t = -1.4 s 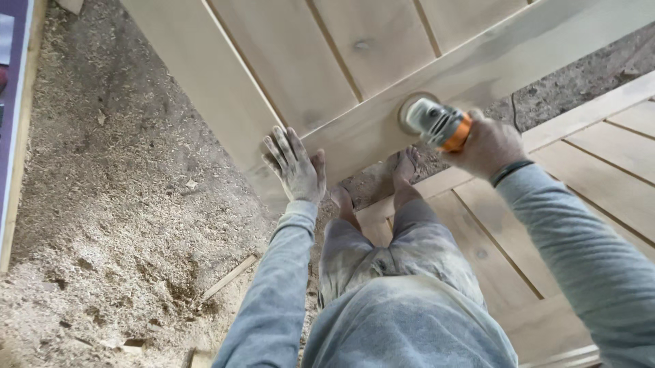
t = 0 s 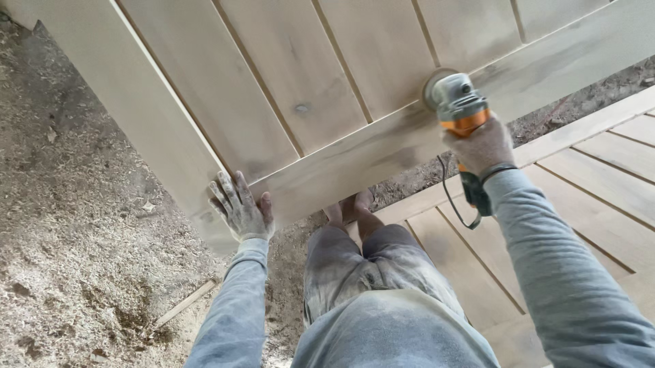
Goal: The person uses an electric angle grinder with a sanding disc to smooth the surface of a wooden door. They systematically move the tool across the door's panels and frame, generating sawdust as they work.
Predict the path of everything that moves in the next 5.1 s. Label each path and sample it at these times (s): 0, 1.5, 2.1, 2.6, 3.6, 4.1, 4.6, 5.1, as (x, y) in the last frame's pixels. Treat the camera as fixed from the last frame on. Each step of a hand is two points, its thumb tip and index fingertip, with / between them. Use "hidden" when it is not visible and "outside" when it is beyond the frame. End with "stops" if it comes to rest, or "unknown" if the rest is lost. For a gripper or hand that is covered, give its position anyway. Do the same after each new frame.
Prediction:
orange and grey angle grinder: (465, 120) (431, 157) (574, 98) outside (571, 70) (456, 128) (487, 131) outside
left hand: (265, 189)/(234, 169) (304, 174)/(272, 155) (372, 126)/(338, 106) (373, 126)/(339, 106) (372, 125)/(336, 105) (358, 145)/(328, 117) (354, 151)/(317, 139) (476, 87)/(452, 57)
right hand: (447, 132)/(464, 119) (424, 177)/(446, 156) (557, 123)/(585, 98) (654, 66)/outside (556, 86)/(585, 74) (455, 145)/(474, 124) (484, 148)/(503, 129) outside

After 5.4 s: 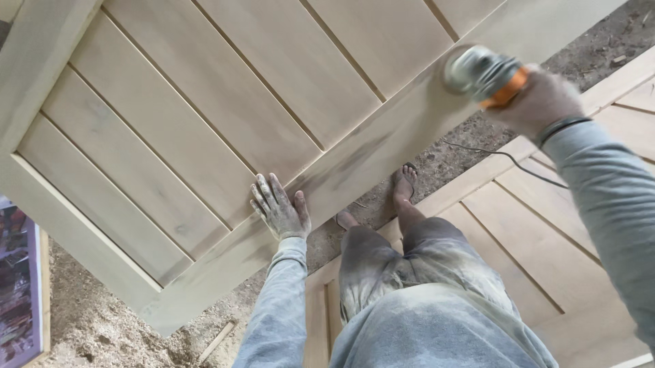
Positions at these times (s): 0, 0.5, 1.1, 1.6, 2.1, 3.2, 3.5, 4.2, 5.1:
orange and grey angle grinder: (505, 87) (518, 54) (375, 156) (452, 137) (581, 47) (503, 122) (457, 156) (326, 230) (644, 6)
left hand: (299, 190)/(270, 175) (302, 189)/(270, 172) (294, 191)/(266, 175) (293, 190)/(266, 175) (295, 189)/(267, 174) (295, 189)/(267, 173) (293, 192)/(266, 175) (258, 240)/(236, 228) (418, 106)/(386, 82)
right hand: (487, 111)/(513, 87) (501, 79)/(519, 71) (379, 174)/(394, 152) (444, 156)/(466, 132) (553, 74)/(581, 43) (484, 141)/(514, 126) (442, 172)/(468, 157) (334, 245)/(344, 223) (624, 40)/outside

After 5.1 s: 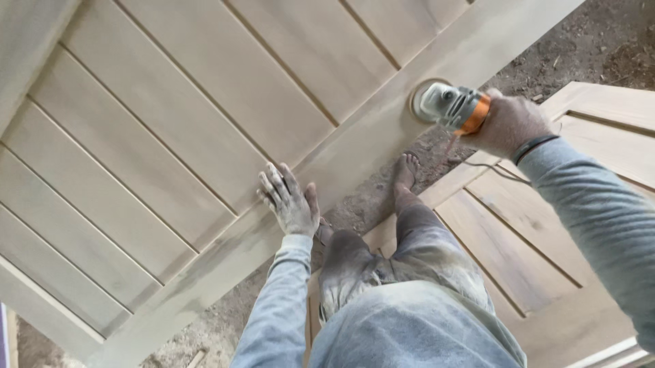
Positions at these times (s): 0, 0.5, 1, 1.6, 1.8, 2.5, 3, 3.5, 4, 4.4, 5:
orange and grey angle grinder: (472, 112) (630, 5) outside (512, 104) (459, 138) (394, 134) (556, 1) outside outside outside outside
left hand: (312, 183)/(281, 164) (331, 159)/(296, 142) (332, 160)/(297, 143) (328, 162)/(295, 144) (324, 170)/(297, 149) (290, 203)/(256, 202) (405, 92)/(368, 75) (436, 57)/(392, 46) (438, 56)/(394, 45) (438, 55)/(392, 46) (430, 61)/(386, 48)
right hand: (459, 139)/(486, 112) (590, 26)/(617, 3) (634, 7)/outside (500, 125)/(520, 107) (451, 156)/(471, 136) (402, 152)/(410, 125) (554, 29)/outside outside outside outside outside

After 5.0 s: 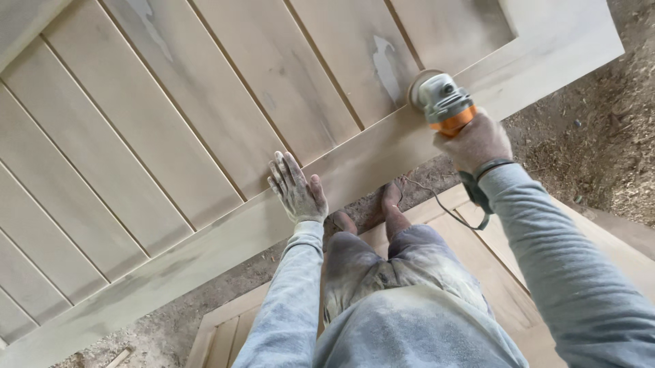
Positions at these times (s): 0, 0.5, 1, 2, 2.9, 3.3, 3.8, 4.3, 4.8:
orange and grey angle grinder: (452, 119) (375, 159) (378, 179) (630, 59) (542, 131) (460, 157) (602, 75) (585, 61) (568, 73)
left hand: (315, 172)/(285, 152) (276, 199)/(249, 180) (298, 187)/(265, 172) (401, 150)/(376, 116) (395, 150)/(377, 119) (372, 161)/(355, 132) stops
right hand: (443, 137)/(461, 123) (373, 177)/(391, 161) (380, 195)/(396, 176) (605, 81)/(629, 74) (527, 153)/(549, 140) (464, 175)/(477, 157) (584, 93)/(604, 88) (563, 89)/(581, 83) (555, 98)/(579, 86)

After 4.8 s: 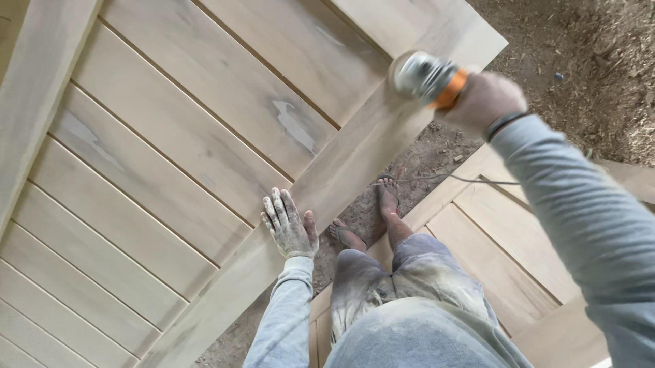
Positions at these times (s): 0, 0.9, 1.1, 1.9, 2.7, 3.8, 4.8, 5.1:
orange and grey angle grinder: (448, 88) (449, 132) (404, 173) (269, 282) (399, 133) (241, 279) (345, 191) (412, 140)
left hand: (309, 211)/(282, 191) (309, 212)/(283, 191) (305, 222)/(283, 199) (221, 291)/(197, 281) (292, 237)/(268, 214) (169, 344)/(152, 337) (286, 251)/(258, 231) (319, 230)/(299, 202)
right hand: (444, 114)/(465, 95) (437, 157)/(457, 138) (396, 193)/(414, 175) (278, 297)/(284, 274) (393, 159)/(410, 139) (243, 293)/(248, 271) (342, 210)/(357, 188) (400, 164)/(419, 149)

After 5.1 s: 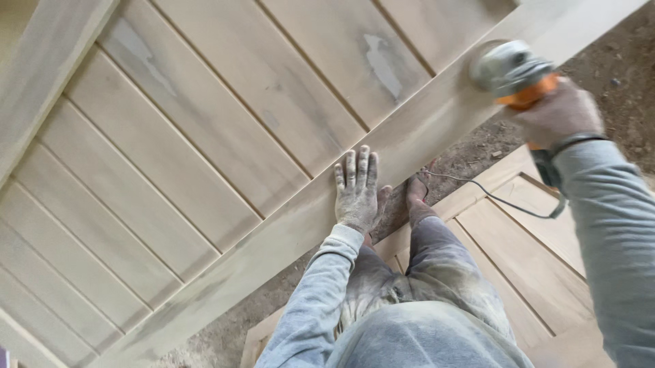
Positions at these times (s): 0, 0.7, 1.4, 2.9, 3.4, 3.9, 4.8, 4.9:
orange and grey angle grinder: (528, 90) (415, 206) (282, 282) (518, 73) outside outside hidden hidden
left hand: (389, 185)/(372, 151) (225, 271)/(201, 260) (170, 306)/(153, 300) (370, 143)/(338, 122) (368, 145)/(337, 123) (352, 115)/(327, 157) outside outside
right hand: (508, 116)/(530, 103) (402, 222)/(422, 208) (285, 299)/(292, 273) (513, 97)/(536, 68) outside outside unknown

